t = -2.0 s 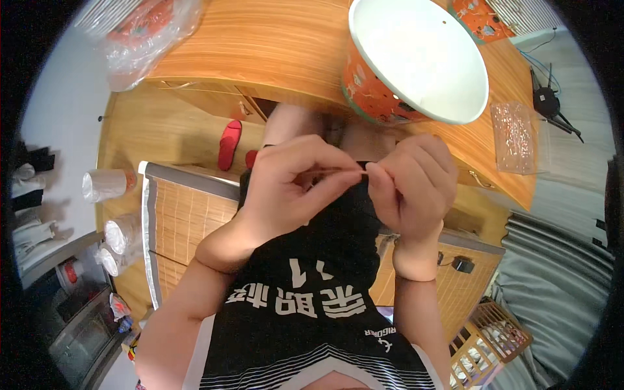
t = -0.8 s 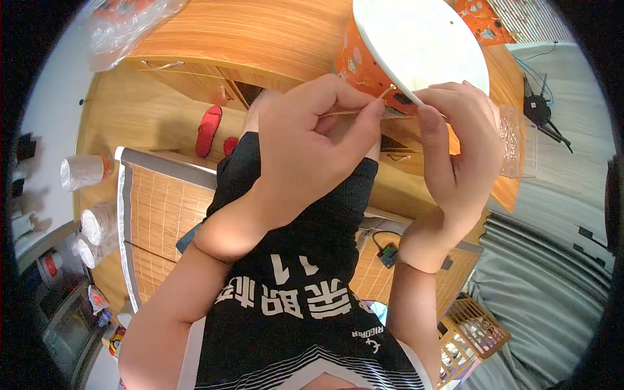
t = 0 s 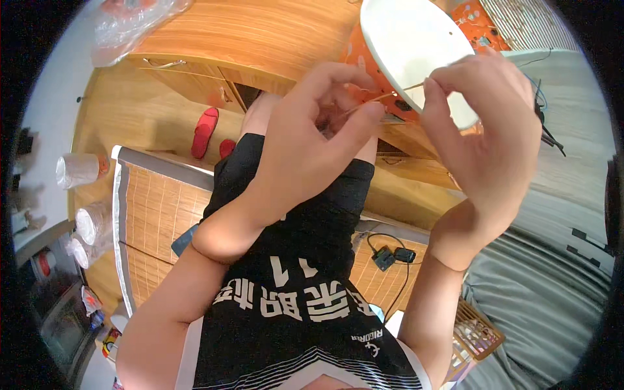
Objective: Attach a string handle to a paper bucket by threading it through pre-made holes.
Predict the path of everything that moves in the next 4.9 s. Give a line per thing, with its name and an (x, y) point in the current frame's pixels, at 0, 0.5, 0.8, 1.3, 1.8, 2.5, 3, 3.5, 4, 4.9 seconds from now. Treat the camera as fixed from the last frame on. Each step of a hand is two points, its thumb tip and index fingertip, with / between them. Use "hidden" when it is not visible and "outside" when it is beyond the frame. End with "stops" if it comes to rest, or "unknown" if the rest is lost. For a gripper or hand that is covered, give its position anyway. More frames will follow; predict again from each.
piece of tan twine: (382, 97) (385, 94) (371, 84) (375, 75) (363, 67) (369, 93) (371, 95) (387, 99) (391, 100) (404, 107)
left hand: (383, 108)/(374, 97) (376, 102)/(374, 115) (353, 99)/(357, 101) (348, 102)/(347, 87) (335, 80)/(331, 69) (357, 107)/(359, 97) (360, 104)/(361, 95) (371, 105)/(371, 94) (378, 110)/(382, 96) (378, 115)/(387, 105)
right hand: (437, 88)/(441, 84) (356, 150)/(356, 146) (320, 140)/(354, 112) (331, 152)/(364, 151) (346, 129)/(331, 119) (366, 118)/(364, 104) (365, 116)/(372, 108) (386, 120)/(402, 117) (389, 111)/(398, 100) (406, 116)/(410, 106)

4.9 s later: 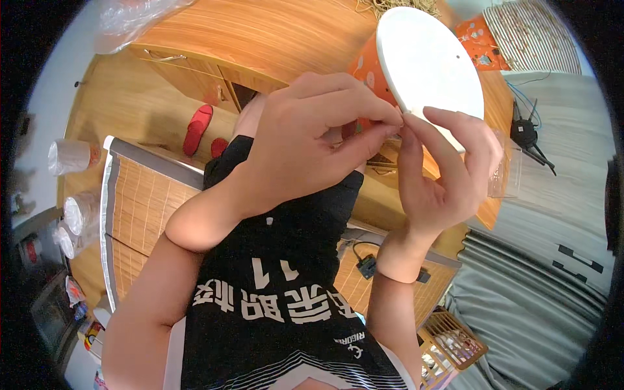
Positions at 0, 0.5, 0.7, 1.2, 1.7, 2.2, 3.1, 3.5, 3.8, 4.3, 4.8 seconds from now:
piece of tan twine: (403, 121) (403, 120) (407, 118) (413, 110) (389, 106) (380, 92) (361, 103) (367, 111) (371, 119) (385, 131) (385, 126)
left hand: (376, 128)/(386, 118) (376, 118)/(389, 108) (380, 116)/(394, 107) (381, 113)/(399, 101) (368, 100)/(379, 95) (358, 88)/(357, 80) (356, 87)/(360, 91) (338, 115)/(365, 90) (350, 101)/(381, 94) (384, 117)/(411, 104) (367, 107)/(391, 99)
right hand: (403, 130)/(409, 121) (405, 133)/(411, 124) (418, 130)/(419, 120) (419, 114)/(413, 106) (401, 119)/(406, 103) (400, 112)/(405, 102) (331, 109)/(335, 85) (340, 120)/(332, 100) (347, 122)/(346, 105) (367, 140)/(364, 134) (373, 142)/(367, 140)

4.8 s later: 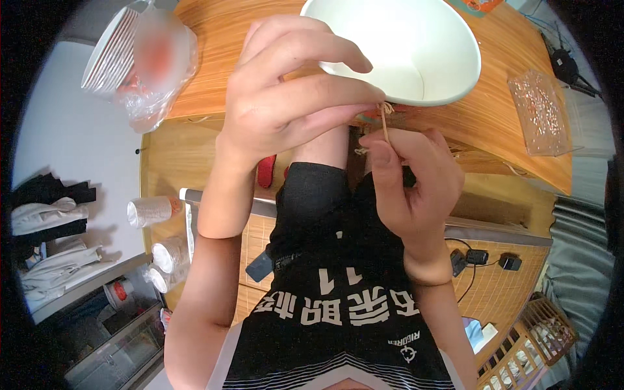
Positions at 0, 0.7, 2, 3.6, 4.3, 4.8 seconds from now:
piece of tan twine: (385, 121) (384, 113) (394, 98) (387, 90) (390, 95) (403, 95)
left hand: (355, 111)/(368, 93) (338, 117)/(319, 92) (385, 117)/(375, 109) (376, 71)/(379, 53) (380, 83)/(382, 63) (395, 89)/(398, 70)
right hand: (375, 142)/(372, 142) (395, 128)/(409, 109) (410, 106)/(403, 90) (383, 115)/(384, 113) (377, 113)/(418, 80) (400, 104)/(409, 92)

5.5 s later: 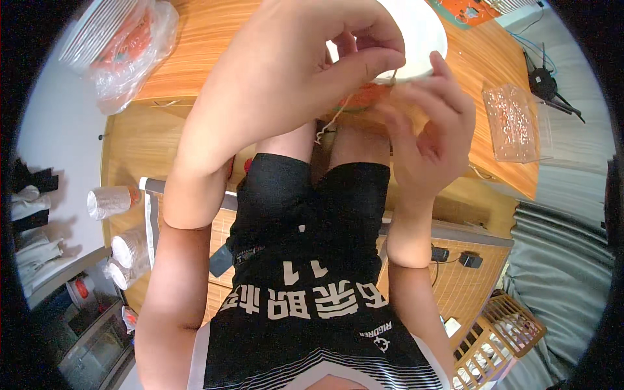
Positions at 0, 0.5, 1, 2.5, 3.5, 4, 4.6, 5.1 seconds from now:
orange paper bucket with white interior: (402, 49) (366, 79) (415, 84) (415, 84) (415, 84) (415, 84) (424, 79) (414, 77)
piece of tan twine: (393, 78) (378, 93) (379, 50) (402, 69) (402, 74) (404, 87) (398, 28) (366, 34)
left hand: (384, 67)/(383, 55) (320, 15)/outside (158, 17)/outside (246, 106)/(275, 66) (378, 133)/(390, 118) (379, 124)/(404, 116) (339, 1)/outside (340, 64)/(332, 68)
right hand: (378, 105)/(395, 89) (457, 138)/(438, 107) (526, 78)/(509, 53) (396, 126)/(399, 131) (407, 147)/(420, 115) (413, 107)/(425, 130) (419, 151)/(427, 134) (402, 105)/(408, 84)

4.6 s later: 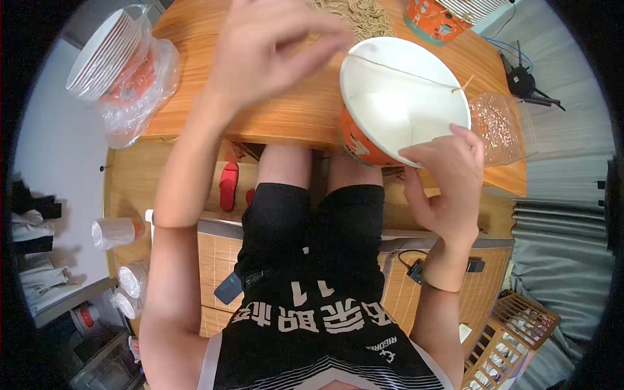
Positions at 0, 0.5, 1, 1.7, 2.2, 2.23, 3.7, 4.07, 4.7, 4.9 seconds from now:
orange paper bucket with white interior: (403, 103) (393, 105) (383, 106) (366, 105) (366, 105) (366, 105) (366, 105) (380, 102) (387, 103) (381, 105)
piece of tan twine: (375, 64) (349, 72) (343, 79) (332, 94) (340, 127) (342, 126) (378, 108) (346, 86) (342, 77) (345, 75)
left hand: (325, 45)/(324, 44) (329, 99)/(323, 105) (336, 104)/(322, 111) (330, 137)/(318, 129) (342, 141)/(339, 129) (344, 141)/(340, 127) (366, 143)/(369, 133) (339, 119)/(341, 111) (349, 121)/(346, 112) (348, 122)/(346, 113)
right hand: (404, 168)/(409, 153) (384, 132)/(388, 113) (403, 106)/(390, 106) (362, 140)/(362, 124) (373, 128)/(384, 134) (375, 129)/(382, 134) (389, 109)/(397, 140) (415, 73)/(404, 108) (392, 95)/(378, 86) (386, 105)/(373, 91)

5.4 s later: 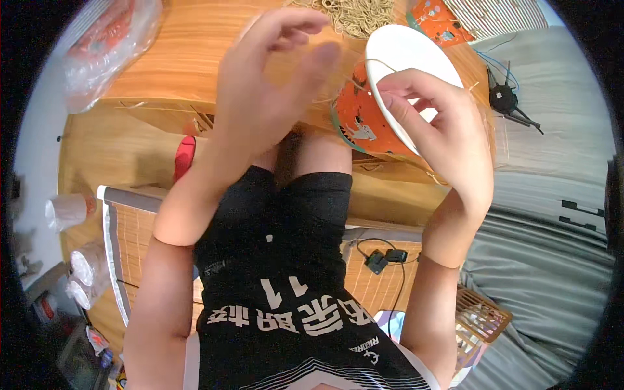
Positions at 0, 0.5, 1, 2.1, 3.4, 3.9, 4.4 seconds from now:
orange paper bucket with white interior: (398, 92) (443, 94) stops
piece of tan twine: (369, 61) (383, 68) (393, 69) (424, 141) (400, 133) (401, 150) (431, 113)
left hand: (344, 61)/(339, 32) (367, 69)/(368, 42) (378, 71)/(376, 50) (378, 58)/(371, 66) (353, 94)/(356, 91) (350, 105)/(355, 97) (362, 104)/(369, 105)
right hand: (388, 100)/(381, 89) (415, 117)/(413, 116) (411, 108)/(407, 103) (380, 103)/(386, 95) (346, 131)/(357, 136) (369, 168)/(381, 169) (386, 150)/(381, 126)

